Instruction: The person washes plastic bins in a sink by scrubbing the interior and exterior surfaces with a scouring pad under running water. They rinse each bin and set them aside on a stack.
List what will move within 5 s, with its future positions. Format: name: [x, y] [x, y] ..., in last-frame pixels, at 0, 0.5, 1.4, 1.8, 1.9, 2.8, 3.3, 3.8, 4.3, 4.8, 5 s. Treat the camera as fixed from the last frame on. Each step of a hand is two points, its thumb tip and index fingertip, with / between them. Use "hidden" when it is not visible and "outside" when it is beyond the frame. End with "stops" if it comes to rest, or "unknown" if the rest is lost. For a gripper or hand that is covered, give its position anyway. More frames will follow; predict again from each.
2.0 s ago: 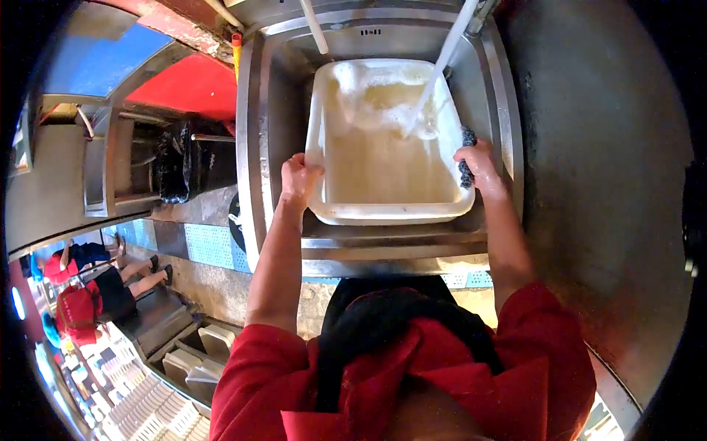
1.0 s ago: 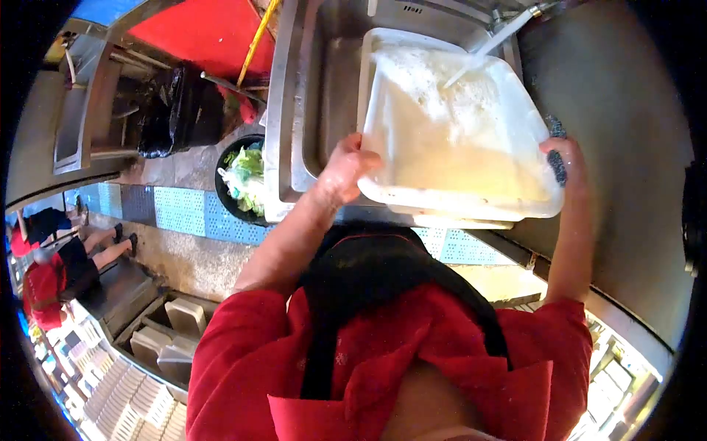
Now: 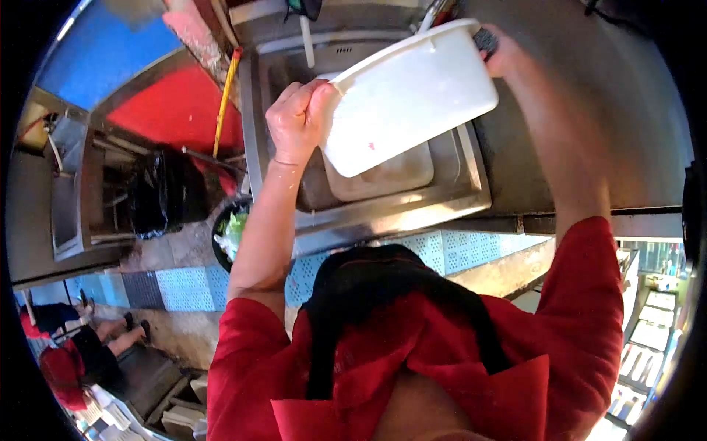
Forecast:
white plastic bin: [407, 97] [398, 65] [393, 83] [375, 80] [381, 86] [428, 145] [390, 115] [394, 90] [351, 102] [353, 125] [342, 134]
steel wool scouring pad: [485, 42] [424, 40] [399, 76] [409, 140] [411, 138] [431, 114] [445, 97] [416, 108] [394, 117] [379, 79] [335, 120]
left hand: [326, 88]/[321, 88] [373, 26]/[363, 40] [380, 42]/[362, 51] [367, 57]/[373, 64] [382, 70]/[389, 73] [393, 198]/[395, 171] [336, 185]/[328, 157] [324, 109]/[313, 117] [336, 95]/[334, 93] [318, 128]/[315, 122] [312, 160]/[309, 151]
right hand: [473, 25]/[469, 34] [414, 44]/[430, 41] [396, 81]/[404, 58] [418, 114]/[414, 122] [404, 94]/[399, 100] [439, 76]/[423, 85] [432, 88]/[428, 79] [450, 74]/[450, 63] [381, 98]/[381, 99] [373, 85]/[372, 76] [339, 129]/[333, 121]

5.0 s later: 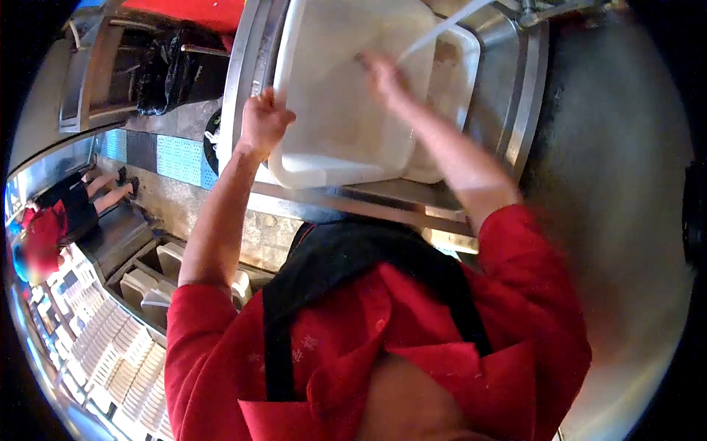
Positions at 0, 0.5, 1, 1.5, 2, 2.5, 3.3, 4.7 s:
white plastic bin: [348, 94] [352, 73] [351, 81] [351, 71] [396, 110] [462, 114] [440, 142] [365, 52]
steel wool scouring pad: [365, 62] [330, 39] [297, 21] [366, 153] [491, 127] [524, 158] [517, 181] [542, 76]
left hand: [292, 117]/[293, 103] [278, 116]/[281, 112] [273, 114]/[276, 105] [286, 113]/[288, 99] [290, 123]/[308, 108] [386, 73]/[393, 73] [394, 84]/[392, 83] [232, 21]/[251, 8]
right hand: [363, 75]/[362, 62] [387, 91]/[384, 81] [293, 28]/[298, 19] [371, 155]/[358, 143] [479, 116]/[480, 111] [497, 158]/[516, 131] [496, 162]/[513, 153] [536, 69]/[518, 61]

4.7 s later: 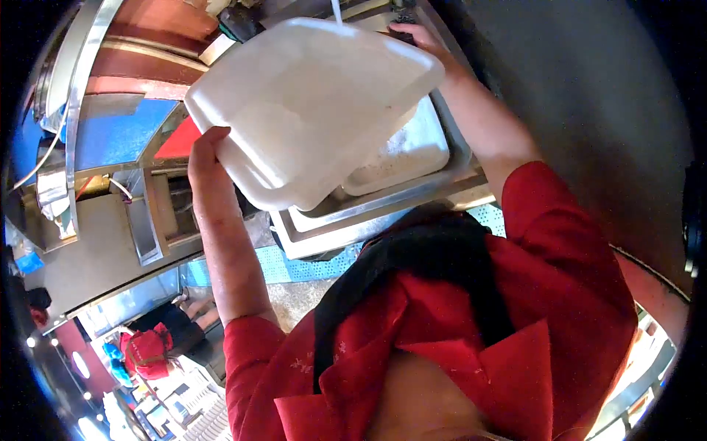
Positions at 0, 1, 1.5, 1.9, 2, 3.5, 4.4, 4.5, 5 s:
white plastic bin: [309, 108] [198, 161] [212, 270] [292, 233] [289, 230] [262, 223] stops
white plastic bin: [400, 154] [400, 154] [400, 154] [400, 154] [400, 154] [410, 125] [405, 131] [406, 134] [410, 125]
steel wool scouring pad: [402, 30] [348, 68] hidden hidden hidden [407, 158] [311, 91] [301, 86] [369, 68]
left hand: [225, 129]/[232, 120] [188, 216]/[184, 221] [219, 308]/[212, 311] [291, 276]/[288, 271] [290, 272]/[286, 267] [331, 146]/[325, 147] [362, 144]/[359, 137] [367, 150]/[364, 144] [369, 152]/[368, 148]
right hand: [393, 30]/[383, 37] [341, 72]/[343, 71] [399, 142]/[400, 135] [377, 137]/[381, 133] [387, 136]/[388, 131] [410, 158]/[410, 155] [330, 94]/[323, 91] [314, 89]/[304, 88] [375, 77]/[359, 73]

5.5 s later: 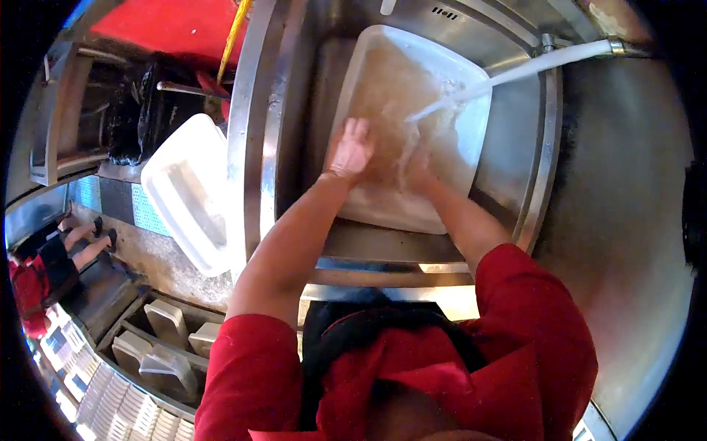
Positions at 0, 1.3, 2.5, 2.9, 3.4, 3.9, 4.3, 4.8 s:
white plastic bin: [407, 127] [409, 131] [405, 130] [411, 136] [400, 133] [418, 142] [460, 158] [461, 143]
steel wool scouring pad: hidden hidden [331, 185] [445, 187] [460, 193] [486, 203] [445, 188] [460, 170]
left hand: [363, 144]/[363, 131] [347, 121]/[340, 127] [328, 128]/[323, 134] [351, 162]/[326, 152] [326, 169]/[310, 158] [377, 150]/[377, 158] [444, 135]/[463, 157] [432, 153]/[440, 139]
right hand: [403, 160]/[405, 152] [405, 179]/[407, 179] [335, 171]/[336, 161] [449, 205]/[443, 189] [459, 200]/[463, 185] [467, 214]/[478, 185] [423, 196]/[450, 178] [446, 183]/[454, 154]

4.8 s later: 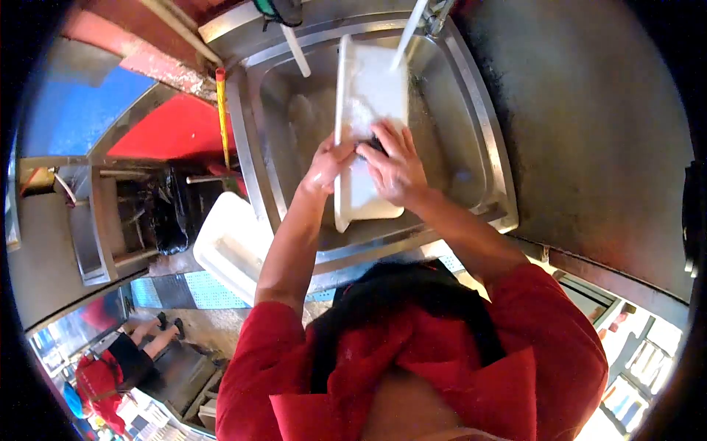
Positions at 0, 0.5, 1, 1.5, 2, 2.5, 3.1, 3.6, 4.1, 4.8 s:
white plastic bin: [372, 130] [336, 150] [350, 146] [353, 156] [376, 139] [406, 127] [371, 122] stops
steel wool scouring pad: [376, 146] [361, 64] [379, 151] [395, 148] [415, 146] [460, 132] [453, 75] [384, 35] [373, 46] [406, 73]
left hand: [358, 146]/[362, 135] [291, 156]/[290, 170] [306, 155]/[308, 171] [312, 166]/[319, 177] [359, 145]/[359, 156] [396, 132]/[389, 140] [416, 60]/[420, 60] [390, 37]/[405, 34] [393, 44]/[419, 49] [360, 79]/[357, 74]
right hand: [373, 158]/[365, 139] [363, 69]/[364, 65] [371, 162]/[380, 142] [412, 138]/[414, 139] [401, 155]/[414, 134] [436, 141]/[450, 118] [447, 78]/[449, 64] [373, 38]/[382, 35] [370, 44]/[370, 40] [396, 86]/[402, 78]

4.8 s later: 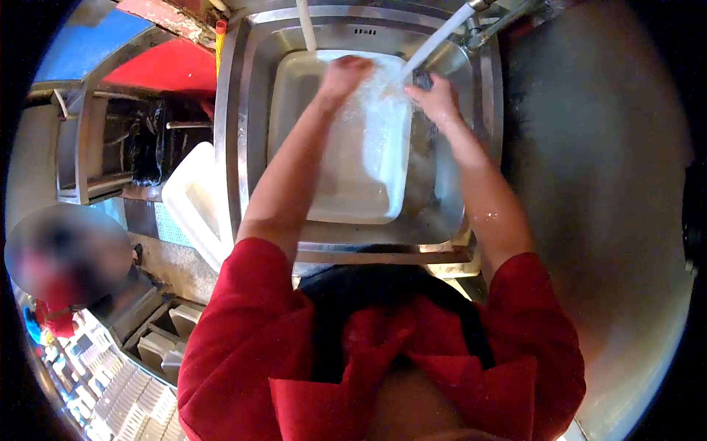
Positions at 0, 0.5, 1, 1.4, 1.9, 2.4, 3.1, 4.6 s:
white plastic bin: [340, 137] [350, 140] [364, 215] [345, 193] [327, 121] [333, 133] [321, 164] [349, 308]
steel wool scouring pad: [422, 82] [415, 141] [494, 167] [365, 167] [360, 110] [376, 138] [400, 181] [453, 152]
left hand: [368, 72]/[367, 65] [312, 165]/[299, 154] [310, 167]/[310, 157] [317, 179]/[315, 164] [311, 179]/[311, 171] [315, 179]/[312, 172] [307, 172]/[306, 165] [333, 195]/[328, 193]
right hand: [405, 93]/[417, 85] [393, 138]/[394, 122] [477, 157]/[473, 144] [379, 180]/[374, 172] [364, 120]/[367, 108] [308, 69]/[315, 74] [403, 190]/[397, 189] [423, 126]/[428, 117]

